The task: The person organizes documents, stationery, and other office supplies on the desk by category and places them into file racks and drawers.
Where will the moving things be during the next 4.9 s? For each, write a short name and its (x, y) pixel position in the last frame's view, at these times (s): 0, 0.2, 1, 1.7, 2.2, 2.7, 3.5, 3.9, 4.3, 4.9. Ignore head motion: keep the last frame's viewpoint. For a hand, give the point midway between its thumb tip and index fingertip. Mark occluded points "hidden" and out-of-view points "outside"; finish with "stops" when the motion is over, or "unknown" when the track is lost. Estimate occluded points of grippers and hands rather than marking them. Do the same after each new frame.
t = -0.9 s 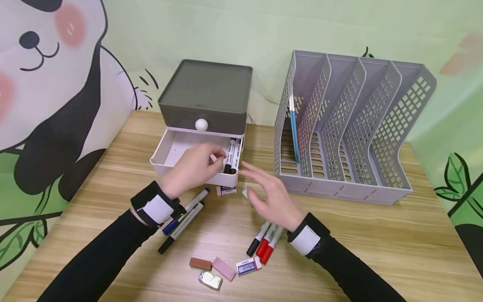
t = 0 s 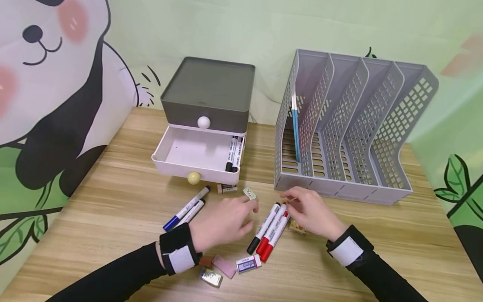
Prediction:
black-capped white marker: (263, 228) (264, 228) (251, 218) (251, 215) (259, 195) (257, 195) (231, 168) (213, 157) (215, 154) (225, 153)
left hand: (252, 211) (256, 220) (243, 216) (240, 215) (249, 199) (251, 193) (230, 170) (215, 156) (218, 154) (225, 151)
right hand: (278, 197) (277, 199) (276, 200) (274, 196) (272, 178) (271, 176) (258, 166) (235, 172) stops

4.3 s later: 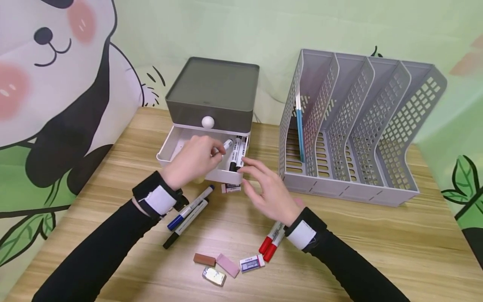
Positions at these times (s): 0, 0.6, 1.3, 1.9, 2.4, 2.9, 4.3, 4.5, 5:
black-capped white marker: (220, 154) (229, 153) stops
black-capped white marker: (186, 224) (186, 224) (186, 224) (186, 224) (186, 224) (186, 224) (200, 223) (205, 218) (219, 216)
left hand: (222, 153) (229, 150) (234, 153) (228, 156) (212, 173) (199, 202) (196, 220) (202, 217) (219, 213)
right hand: (238, 174) (238, 174) (239, 174) (245, 173) (248, 187) (237, 197) (232, 203) (234, 199) (233, 197)

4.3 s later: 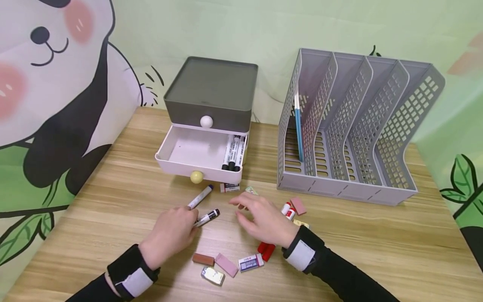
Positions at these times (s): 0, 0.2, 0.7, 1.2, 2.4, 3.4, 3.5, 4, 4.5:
black-capped white marker: (198, 223) (204, 218) (217, 216) (227, 206) (210, 156) (221, 153) stops
left hand: (195, 220) (201, 217) (218, 212) (226, 204) (215, 151) (224, 147) (224, 150) (221, 152) (215, 158)
right hand: (231, 202) (232, 199) (232, 197) (239, 190) (231, 164) (232, 164) (232, 164) (232, 165) (242, 171)

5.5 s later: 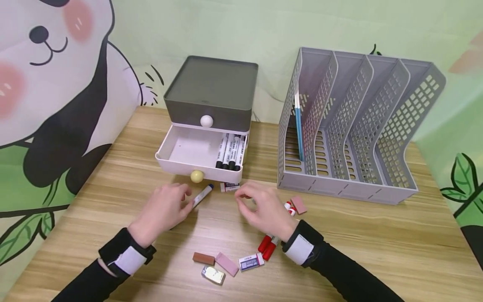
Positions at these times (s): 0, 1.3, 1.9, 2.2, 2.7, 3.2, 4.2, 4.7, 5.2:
blue-capped white marker: (193, 203) (204, 205) (219, 204) (221, 202) (223, 202) (224, 199) (210, 151) (212, 146) (216, 150)
left hand: (194, 197) (199, 211) (212, 206) (215, 202) (219, 201) (217, 203) (213, 153) (215, 143) (219, 152)
right hand: (234, 195) (233, 193) (233, 188) (235, 188) (235, 189) (235, 183) (237, 170) stops

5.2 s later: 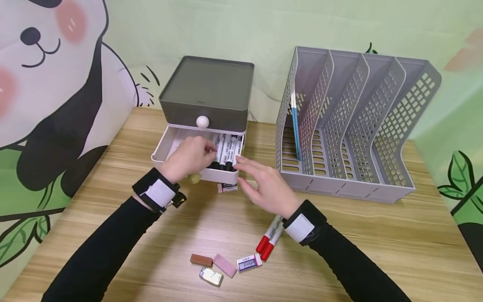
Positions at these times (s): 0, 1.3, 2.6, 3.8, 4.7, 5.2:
red-capped white marker: (270, 232) (270, 232) (269, 228) (249, 217) (251, 192) (246, 188)
left hand: (216, 152) (230, 201) (242, 228) (236, 211) (242, 190) (242, 191)
right hand: (234, 171) (282, 187) (272, 208) (263, 206) (263, 184) (260, 181)

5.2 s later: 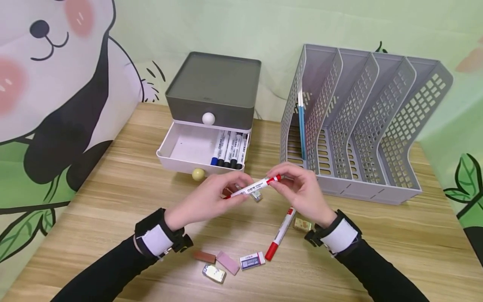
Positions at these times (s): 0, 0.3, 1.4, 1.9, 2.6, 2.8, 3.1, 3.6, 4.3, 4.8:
red-capped white marker: (253, 187) (251, 185) (203, 145) (199, 141) (208, 149) (210, 148) stops
left hand: (247, 189) (244, 187) (203, 152) (209, 146) (215, 150) (214, 149) (212, 148) (234, 180) (246, 210) (245, 215)
right hand: (265, 179) (262, 176) (234, 173) (234, 174) (234, 173) (235, 173) (249, 173) (277, 185) (280, 216) (280, 215)

